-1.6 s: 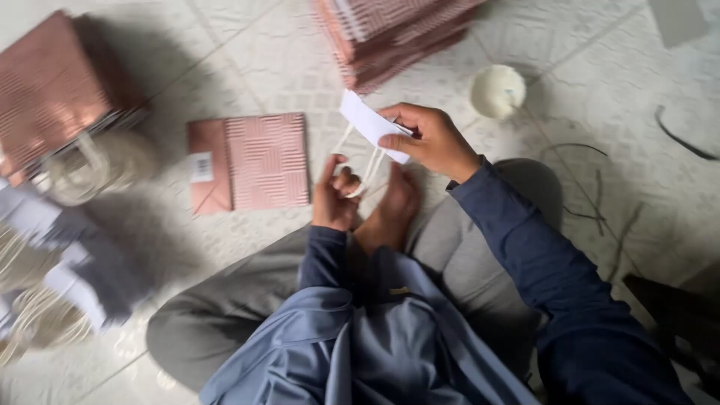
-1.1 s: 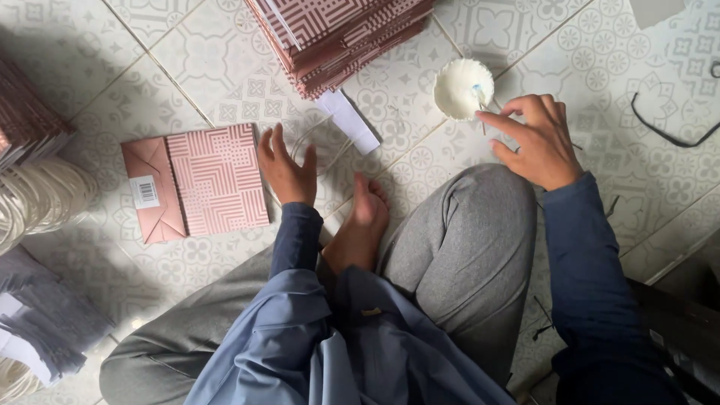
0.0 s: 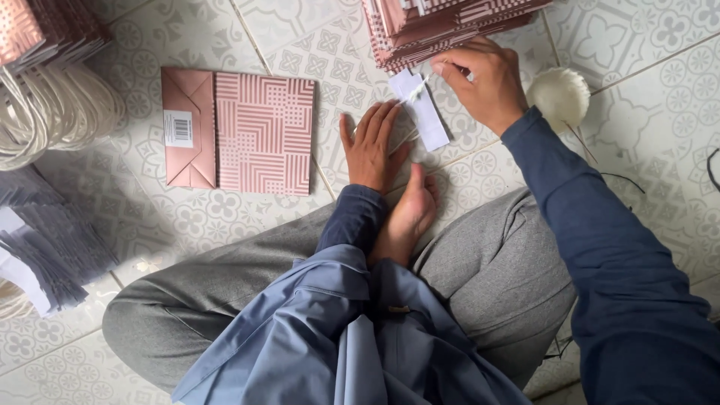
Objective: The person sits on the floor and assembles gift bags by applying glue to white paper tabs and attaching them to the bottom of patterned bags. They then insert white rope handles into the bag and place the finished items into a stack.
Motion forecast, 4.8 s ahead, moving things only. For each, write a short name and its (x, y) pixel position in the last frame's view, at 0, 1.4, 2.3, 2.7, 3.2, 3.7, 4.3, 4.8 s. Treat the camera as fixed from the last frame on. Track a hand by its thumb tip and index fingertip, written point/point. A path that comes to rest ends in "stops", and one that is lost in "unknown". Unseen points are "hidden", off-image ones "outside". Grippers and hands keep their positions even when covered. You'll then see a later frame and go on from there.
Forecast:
white rope handle with paper tab: (409, 116) (409, 116) (422, 119) (473, 152) (472, 165) stops
white rope handle with paper tab: hidden hidden hidden (405, 116) (405, 124) (402, 144) (392, 132) (390, 130)
small blue-tipped glue brush: (419, 89) (442, 147) (577, 109) (567, 114) (588, 94) (525, 88) (398, 120) (413, 131)
left hand: (411, 140)/(397, 106) (409, 148)/(395, 106) (416, 145)/(405, 103) (458, 171)/(455, 123) (374, 125)/(360, 118) (363, 151)/(362, 161) (378, 157)/(370, 122) (381, 154)/(370, 122)
right hand: (435, 62)/(435, 62) (465, 175)/(453, 185) (594, 108)/(586, 107) (589, 111)/(580, 109) (634, 96)/(625, 94) (576, 85)/(572, 85) (410, 126)/(406, 131) (431, 130)/(424, 133)

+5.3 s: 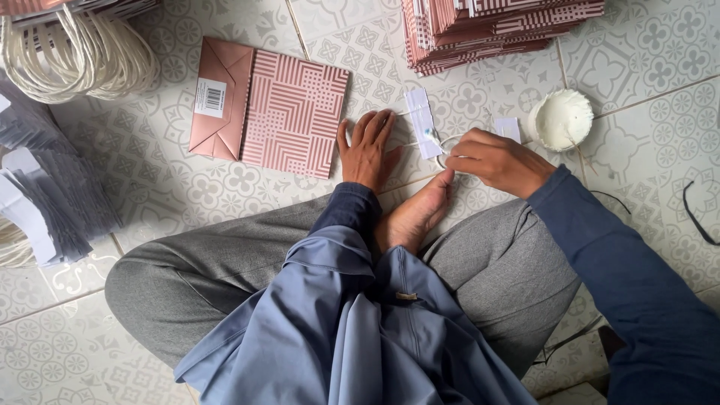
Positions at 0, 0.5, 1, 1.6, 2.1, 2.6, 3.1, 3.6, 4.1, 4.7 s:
small blue-tipped glue brush: (439, 145) (436, 110) (433, 104) (424, 117) (435, 132) (449, 133) (419, 101) (412, 103) (440, 128) (603, 110)
right hand: (458, 158)/(450, 166) (460, 83)/(454, 85) (461, 103)/(457, 92) (445, 135)/(440, 138) (463, 140)/(455, 141) (477, 138)/(468, 136) (443, 108)/(433, 103) (434, 117)/(427, 118) (470, 132)/(461, 136) (598, 141)/(609, 133)

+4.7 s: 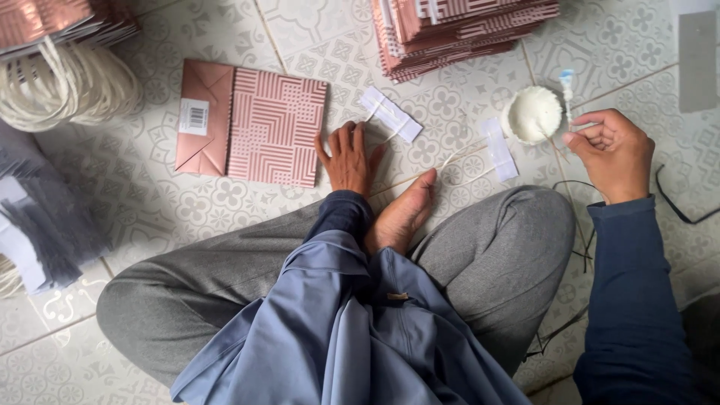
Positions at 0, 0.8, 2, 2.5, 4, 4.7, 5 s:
rose-gold patterned paper bag: (251, 124) (251, 124) (251, 124) (248, 124) (236, 119) (244, 120) (246, 119)
white rope handle with paper tab: (382, 124) (382, 124) (388, 118) (413, 122) (324, 126) (319, 140) (319, 140)
small blue-tipped glue brush: (568, 104) (594, 121) (547, 131) stops
left hand: (381, 145)/(360, 126) (385, 145)/(361, 124) (379, 147)/(369, 125) (319, 169)/(281, 139) (277, 152)/(272, 149) (292, 153)/(289, 151) (296, 153)/(290, 151)
right hand: (566, 133)/(576, 125) (582, 156)/(640, 84) (484, 146)/(478, 131) (395, 134)/(398, 110) (338, 108)/(336, 104) (326, 119)/(325, 118) (325, 118)/(325, 119)

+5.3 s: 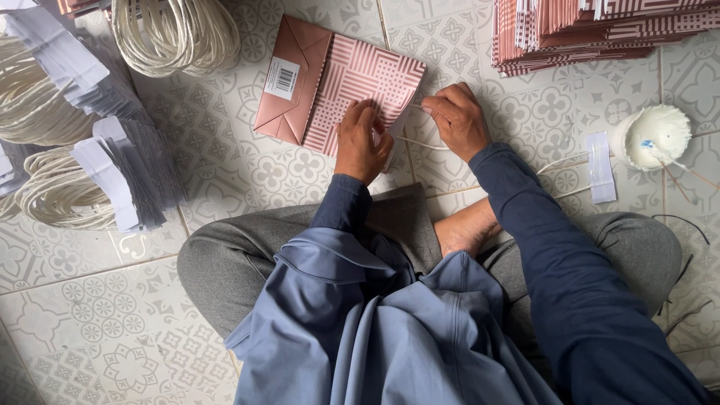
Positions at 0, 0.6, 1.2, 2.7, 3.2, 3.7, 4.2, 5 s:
rose-gold patterned paper bag: (339, 91) (339, 91) (341, 87) (369, 70) (373, 88) (376, 92) (385, 90) (393, 94)
white rope handle with paper tab: (585, 171) (585, 171) (585, 171) (585, 171) (561, 181) (567, 142) (544, 124) (551, 119)
white rope handle with paper tab: (412, 126) (417, 126) (425, 121) (476, 128) (450, 156) (454, 158) (451, 167) (450, 168)
left hand: (382, 135)/(377, 133) (396, 125)/(392, 117) (414, 93)/(412, 58) (344, 133)/(335, 117) (417, 161)/(420, 145) (420, 167)/(432, 122) (436, 146)/(448, 120) (413, 151)/(406, 112)
right hand: (423, 104)/(422, 104) (424, 104)/(425, 107) (429, 100)/(428, 99) (407, 163)/(388, 151) (554, 158)/(556, 166) (582, 169)/(587, 144) (548, 159)/(546, 140) (561, 148)/(564, 129)

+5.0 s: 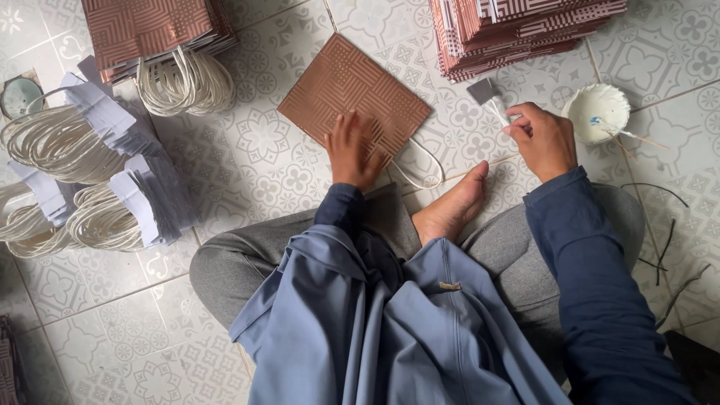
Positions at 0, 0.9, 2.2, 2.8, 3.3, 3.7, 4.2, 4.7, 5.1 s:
rose-gold patterned paper bag: (354, 107) (354, 107) (335, 72) stops
white rope handle with paper tab: (495, 106) (496, 101) (399, 143) (400, 133) stops
white rope handle with paper tab: (416, 163) (416, 163) (379, 111) (384, 115) (386, 118) (389, 121) (392, 126) (399, 134) (401, 133)
left hand: (383, 150)/(370, 118) (383, 152)/(389, 131) (355, 118)/(351, 101) (358, 120)/(353, 102) (360, 122)/(353, 101) (362, 124)/(354, 103) (364, 128)/(355, 101) (377, 136)/(360, 102) (372, 139)/(354, 96)
right hand: (510, 129)/(509, 113) (525, 112)/(528, 104) (428, 140)/(423, 129) (415, 122)/(410, 113) (416, 123)/(411, 118) (415, 124)/(412, 122) (416, 125)/(413, 125) (413, 125)/(411, 123) (413, 127)/(410, 120)

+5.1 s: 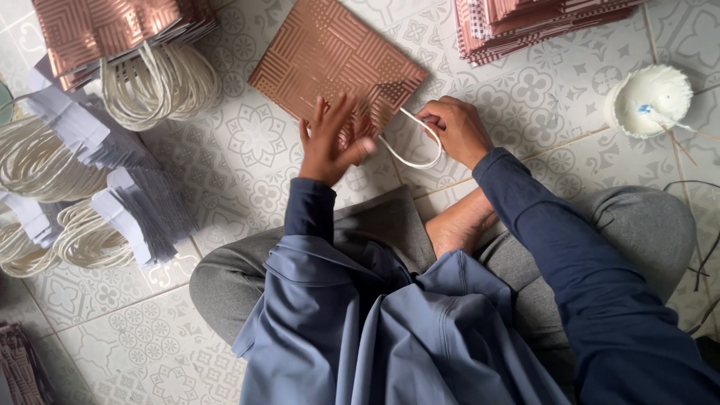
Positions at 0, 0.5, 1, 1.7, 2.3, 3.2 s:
left hand: (376, 148)/(354, 97) (395, 80)/(380, 47) (393, 81)/(381, 47) (420, 54)/(407, 30) (428, 60)/(409, 21) (407, 79)/(394, 42)
right hand: (424, 128)/(419, 120) (425, 122)/(415, 118) (425, 138)/(430, 118) (442, 131)/(430, 122) (451, 90)/(448, 97) (457, 84)/(449, 82)

